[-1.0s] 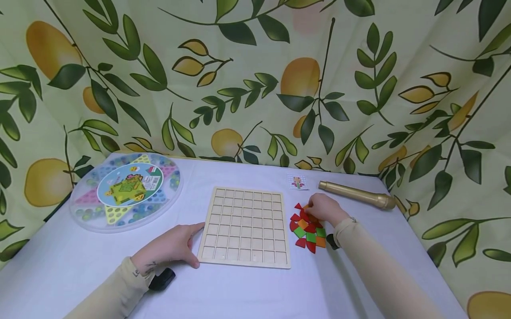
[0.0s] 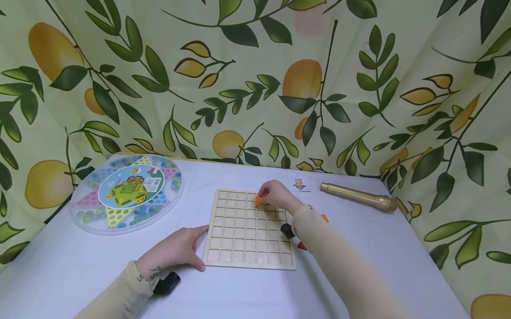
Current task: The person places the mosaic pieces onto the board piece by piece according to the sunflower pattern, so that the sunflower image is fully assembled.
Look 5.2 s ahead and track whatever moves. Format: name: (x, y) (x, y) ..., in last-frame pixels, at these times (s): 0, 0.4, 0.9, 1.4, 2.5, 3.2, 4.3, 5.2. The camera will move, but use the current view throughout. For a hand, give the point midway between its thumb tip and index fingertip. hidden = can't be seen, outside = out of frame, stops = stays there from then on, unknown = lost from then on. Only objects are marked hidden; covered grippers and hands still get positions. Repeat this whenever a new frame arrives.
red triangle tile: hidden hidden hidden hidden (297, 210) (243, 197) (240, 203) (242, 203)
right hand: (263, 201) (254, 203) (252, 205) (256, 199) (299, 210) (246, 199) (242, 205) (284, 191)

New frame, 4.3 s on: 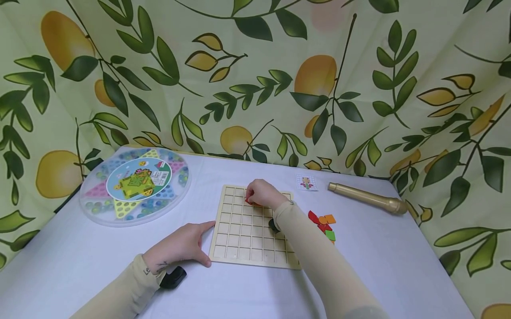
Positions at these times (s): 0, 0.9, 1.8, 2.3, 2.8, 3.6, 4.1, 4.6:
red triangle tile: hidden hidden (318, 215) (303, 204) (275, 200) (267, 202) stops
right hand: (249, 202) (292, 190) (319, 223) (305, 204) (278, 198) (269, 203) (271, 198) (321, 206)

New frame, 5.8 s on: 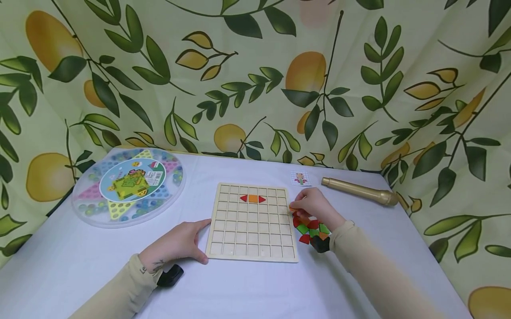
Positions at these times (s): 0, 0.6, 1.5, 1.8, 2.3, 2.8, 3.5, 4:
orange round tile: (292, 210) (254, 209) stops
orange square tile: (324, 213) (324, 213) (324, 213) (324, 213) (324, 213) (322, 214) (273, 199) (243, 205)
right hand: (296, 207) (256, 205) (255, 207) (265, 201) (323, 205) (327, 219) (275, 198) (247, 203)

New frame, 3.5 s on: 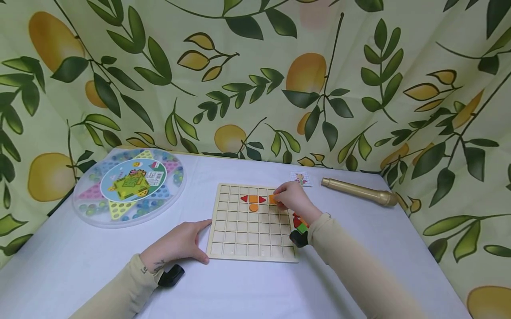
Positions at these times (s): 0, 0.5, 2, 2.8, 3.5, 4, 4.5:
orange square tile: (273, 199) (244, 205) stops
orange square tile: hidden hidden hidden (304, 220) (268, 206) (263, 207) (263, 208)
right hand: (276, 198) (247, 203) (285, 204) (307, 223) (273, 204) (269, 205) (268, 207)

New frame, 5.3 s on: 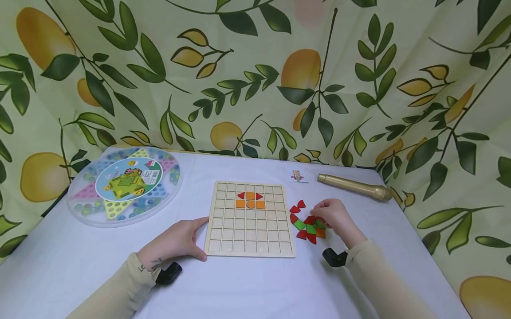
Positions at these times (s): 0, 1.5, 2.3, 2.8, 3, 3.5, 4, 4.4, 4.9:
orange square tile: (321, 233) (261, 215) (250, 213) stops
red triangle tile: (319, 215) (319, 215) (319, 215) (319, 215) (319, 214) (318, 212) (305, 204) (267, 211) (261, 214)
right hand: (316, 214) (265, 213) (252, 212) (264, 204) (298, 196) (321, 215) (306, 205) (269, 212) (265, 215)

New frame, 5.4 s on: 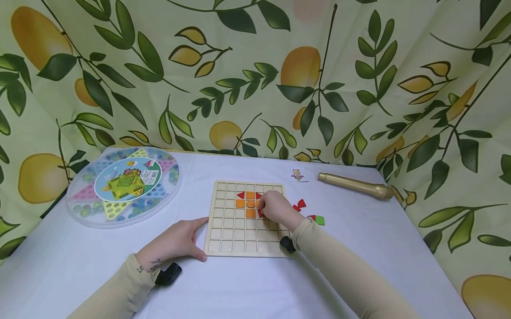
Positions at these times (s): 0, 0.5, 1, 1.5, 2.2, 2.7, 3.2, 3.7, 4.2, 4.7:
red triangle tile: (310, 219) (310, 219) (310, 219) (309, 220) (238, 207) (239, 212) stops
green square tile: (320, 221) (320, 221) (320, 221) (320, 221) (320, 221) (320, 221) (320, 221) (320, 220) (320, 220) (306, 209)
right hand: (264, 212) (276, 207) (314, 218) (311, 218) (243, 211) (241, 215) (242, 216) (279, 187) (322, 223) (306, 212)

